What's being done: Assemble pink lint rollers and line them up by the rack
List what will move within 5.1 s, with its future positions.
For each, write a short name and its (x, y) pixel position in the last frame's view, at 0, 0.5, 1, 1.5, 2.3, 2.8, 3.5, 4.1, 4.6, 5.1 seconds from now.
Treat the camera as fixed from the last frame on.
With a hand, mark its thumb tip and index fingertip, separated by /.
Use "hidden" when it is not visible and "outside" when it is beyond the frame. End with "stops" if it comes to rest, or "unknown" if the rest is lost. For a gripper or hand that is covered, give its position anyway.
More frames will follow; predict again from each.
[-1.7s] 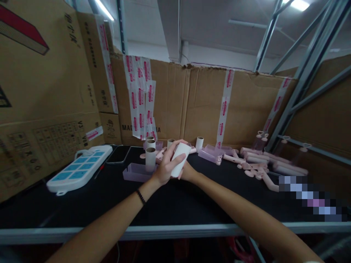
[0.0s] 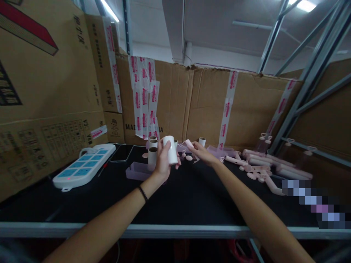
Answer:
white adhesive roll: (170, 150) (172, 152) (176, 154) (181, 157) (184, 156) (185, 155) (188, 159) (176, 148) (176, 149) (168, 152)
pink roller frame: (190, 145) (184, 153) (185, 156) (190, 158) (194, 157) (196, 157) (196, 158) (186, 145) (186, 144) (176, 149)
left hand: (171, 142)/(171, 142) (172, 144)/(168, 143) (177, 146)/(173, 145) (184, 150)/(179, 145) (189, 151)/(185, 146) (192, 151)/(187, 146) (194, 159)/(190, 138) (179, 145)/(169, 138) (178, 143)/(171, 138) (171, 142)/(174, 143)
right hand: (188, 146)/(188, 146) (186, 144)/(183, 153) (186, 146)/(182, 147) (190, 145)/(186, 144) (194, 143)/(191, 144) (194, 142)/(192, 142) (198, 146)/(192, 145) (179, 157)/(181, 145) (193, 144)/(187, 146) (164, 180)/(169, 178)

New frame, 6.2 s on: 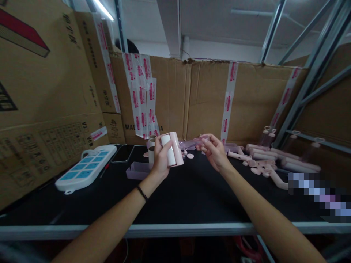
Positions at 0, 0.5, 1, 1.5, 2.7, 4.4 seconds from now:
white adhesive roll: (168, 150) (170, 149) (170, 150) (168, 149) (168, 150) (181, 155)
pink roller frame: (176, 148) (177, 148) (178, 148) (176, 147) (176, 147) (188, 151)
translucent purple handle: (201, 142) (194, 144) (194, 144) (193, 143) (192, 145) (198, 143)
left hand: (174, 141)/(168, 137) (174, 142)/(166, 135) (176, 144)/(167, 134) (173, 141)/(166, 135) (174, 144)/(165, 133) (183, 147)/(176, 140)
right hand: (203, 140)/(202, 138) (202, 141)/(205, 142) (203, 140)/(206, 143) (202, 142)/(201, 139) (201, 139)/(200, 143) (208, 134)/(208, 142)

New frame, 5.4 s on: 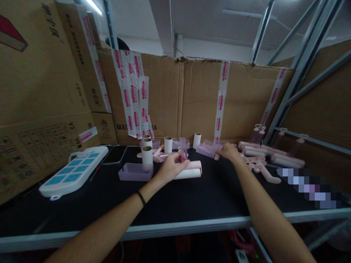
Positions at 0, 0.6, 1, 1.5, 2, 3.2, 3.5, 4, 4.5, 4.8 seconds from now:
white adhesive roll: (188, 174) (185, 178) (189, 185) (186, 187) (184, 188) (183, 185) (184, 187) (186, 186) (181, 169) (180, 161)
pink roller frame: (191, 165) (188, 169) (192, 176) (190, 179) (189, 180) (187, 177) (188, 179) (189, 179) (181, 160) (177, 152)
translucent purple handle: (184, 149) (183, 151) (189, 154) (187, 156) (189, 156) (186, 154) (188, 156) (190, 156) (171, 145) (163, 140)
pink heart-shaped cap: (217, 156) (218, 155) (197, 139) (190, 143) (192, 144) (188, 141) (190, 144) (191, 144) (166, 134) (156, 130)
right hand: (217, 151)/(222, 151) (220, 152)/(222, 153) (200, 134)/(201, 138) (191, 140)/(192, 143) (193, 140)/(195, 144) (189, 143)/(187, 147) (192, 139)/(185, 144) (194, 138)/(185, 143) (207, 149)/(207, 150) (202, 152)/(203, 153)

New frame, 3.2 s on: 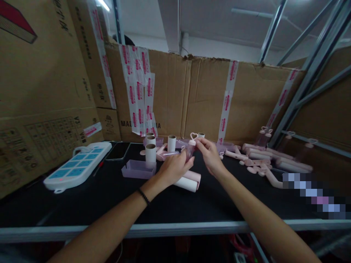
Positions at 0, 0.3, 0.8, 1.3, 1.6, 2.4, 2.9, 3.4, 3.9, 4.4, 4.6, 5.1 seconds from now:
white adhesive roll: (185, 184) (187, 187) (188, 186) (185, 168) (183, 160) (182, 161) (182, 161) (182, 157) (187, 168) (188, 166) (187, 165) (185, 161)
pink roller frame: (190, 176) (191, 178) (192, 178) (184, 159) (181, 150) (180, 150) (180, 151) (180, 148) (188, 159) (189, 157) (188, 157) (184, 151)
translucent purple handle: (190, 153) (192, 155) (194, 155) (175, 143) (167, 138) (166, 138) (166, 139) (166, 134) (186, 141) (184, 140) (182, 139) (172, 136)
pink heart-shaped cap: (193, 140) (194, 143) (196, 143) (170, 132) (160, 127) (159, 128) (159, 128) (159, 124) (187, 127) (184, 125) (181, 124) (166, 122)
translucent purple cover: hidden hidden hidden (206, 150) (205, 154) (202, 161) (202, 161) (200, 161) (187, 178) (187, 179) (186, 177) (187, 168)
translucent purple cover: (214, 146) (214, 146) (214, 146) (214, 146) (213, 146) (202, 147) (209, 147) (217, 148) stops
right hand: (194, 141)/(191, 145) (198, 138)/(189, 143) (200, 137)/(190, 142) (210, 149)/(210, 150) (205, 152)/(206, 153) (202, 144)/(203, 144) unknown

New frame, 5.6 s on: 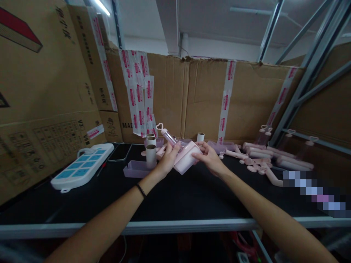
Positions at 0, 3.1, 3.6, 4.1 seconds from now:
white adhesive roll: (187, 159) hidden (260, 155) (261, 159)
pink roller frame: (184, 151) hidden (260, 152) (262, 155)
translucent purple handle: (171, 140) hidden (270, 147) (268, 145)
pink heart-shaped cap: (162, 129) hidden (276, 138) (272, 135)
translucent purple cover: (188, 161) hidden (260, 158) (261, 161)
left hand: (179, 142)/(179, 143) (187, 150)/(186, 146) (187, 150)/(185, 147) (176, 148)/(179, 147)

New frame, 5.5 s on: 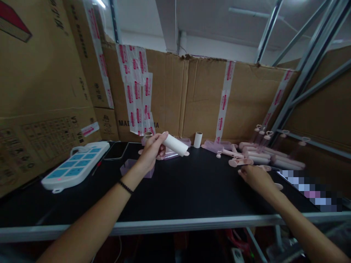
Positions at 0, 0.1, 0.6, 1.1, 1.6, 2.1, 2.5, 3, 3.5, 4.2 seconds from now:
white adhesive roll: (175, 145) (179, 147) (181, 152) (190, 163) (192, 169) (190, 170) (189, 165) (194, 173) (195, 162) (183, 152)
round pink end cap: (241, 172) (239, 173) (200, 179) (192, 181) (191, 183) (192, 184) (195, 176) (197, 186) (191, 176) hidden
left hand: (168, 133)/(166, 141) (172, 136)/(170, 143) (175, 140)/(173, 147) (194, 159)/(191, 153) (199, 167)/(195, 160) (194, 162)/(193, 157) (187, 152)/(189, 155) (191, 157)/(194, 160) (198, 164)/(200, 161) (187, 155)/(187, 154)
right hand: (241, 171)/(244, 174) (240, 173)/(242, 177) (203, 189)/(193, 181) (201, 175)/(198, 163) (192, 185)/(190, 171) (192, 186)/(191, 172) (195, 177)/(195, 164) (192, 192)/(194, 152) (187, 178)/(200, 144) unknown

